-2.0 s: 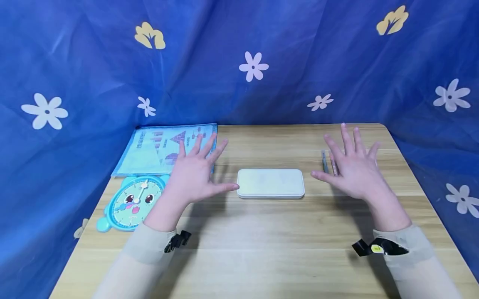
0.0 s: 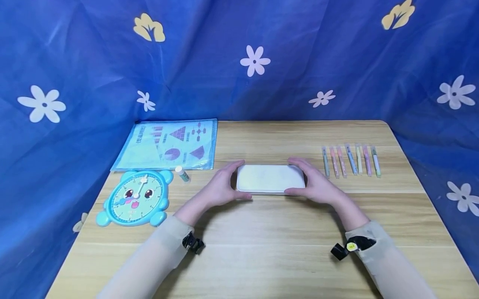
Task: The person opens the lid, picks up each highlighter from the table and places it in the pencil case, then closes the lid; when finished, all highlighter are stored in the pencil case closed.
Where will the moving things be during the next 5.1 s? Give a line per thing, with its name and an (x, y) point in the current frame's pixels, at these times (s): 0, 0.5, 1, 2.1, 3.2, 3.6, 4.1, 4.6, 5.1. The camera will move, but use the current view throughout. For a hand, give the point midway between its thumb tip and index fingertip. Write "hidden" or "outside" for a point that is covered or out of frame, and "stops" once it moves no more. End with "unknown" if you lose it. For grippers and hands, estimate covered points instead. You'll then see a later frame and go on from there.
white pencil case: (270, 179) (270, 179) (269, 179) (269, 179) (271, 176) (271, 173) (271, 170) stops
right hand: (274, 176) (269, 178) (265, 180) (264, 177) (286, 160) (289, 153) (287, 145) stops

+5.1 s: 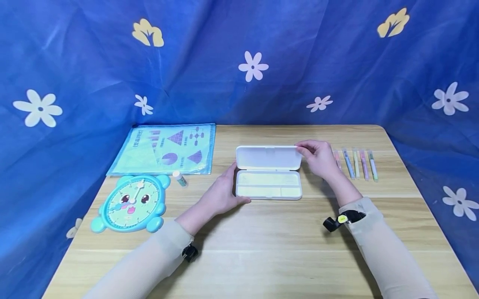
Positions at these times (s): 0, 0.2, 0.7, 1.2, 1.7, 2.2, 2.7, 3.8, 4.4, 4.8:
gray-green highlighter: (324, 167) (324, 167) (324, 167) (324, 167) (324, 167) (324, 167) (324, 167) (323, 164) (321, 164) (322, 156)
right hand: (284, 147) (284, 148) (284, 148) (284, 148) (284, 148) (286, 146) (302, 147) (313, 171) (315, 174) (317, 166)

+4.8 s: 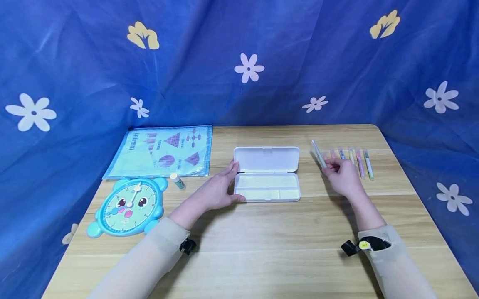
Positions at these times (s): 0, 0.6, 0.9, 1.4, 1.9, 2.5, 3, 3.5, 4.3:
gray-green highlighter: (319, 155) (313, 150) (296, 153) (268, 171) (257, 181) (255, 186) stops
right hand: (313, 165) (305, 162) (292, 164) (267, 176) (256, 181) (255, 183) (268, 177) (296, 164) (324, 173)

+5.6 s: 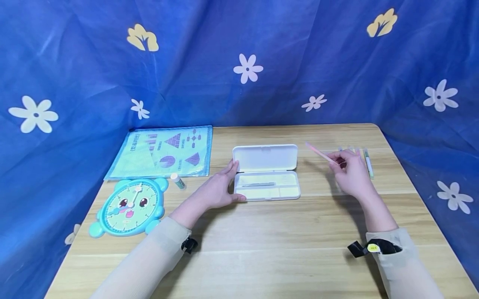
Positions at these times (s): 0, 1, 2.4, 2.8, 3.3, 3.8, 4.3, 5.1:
orange highlighter: (321, 154) (282, 157) (256, 182) stops
right hand: (317, 160) (281, 161) (252, 182) (253, 180) (271, 171) (299, 162) (324, 164) (328, 174)

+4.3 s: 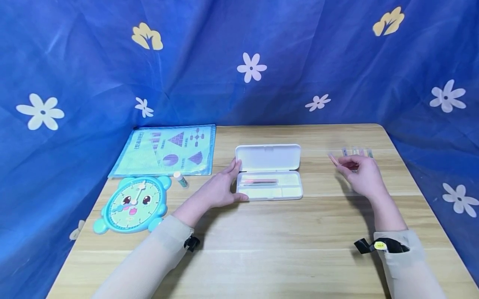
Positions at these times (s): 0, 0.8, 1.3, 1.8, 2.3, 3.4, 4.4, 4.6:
pink highlighter: (338, 164) (338, 167) (337, 160) (331, 145) (302, 147) (259, 175) stops
right hand: (327, 164) (332, 174) (333, 166) (330, 155) (303, 155) (257, 177) (257, 178) (262, 176)

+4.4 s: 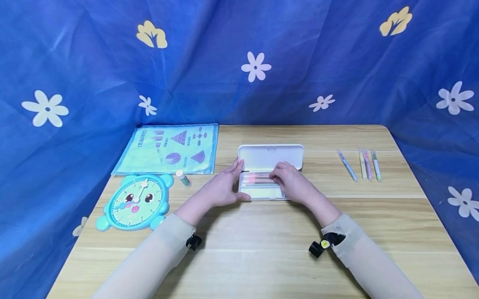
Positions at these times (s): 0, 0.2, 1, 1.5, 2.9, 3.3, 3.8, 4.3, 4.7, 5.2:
blue highlighter: (348, 166) (348, 166) (348, 166) (348, 165) (334, 148) (308, 152) (278, 163) (261, 174) stops
right hand: (260, 178) (265, 176) (320, 165) (337, 170) (333, 155) (308, 158) (279, 167) (262, 174) stops

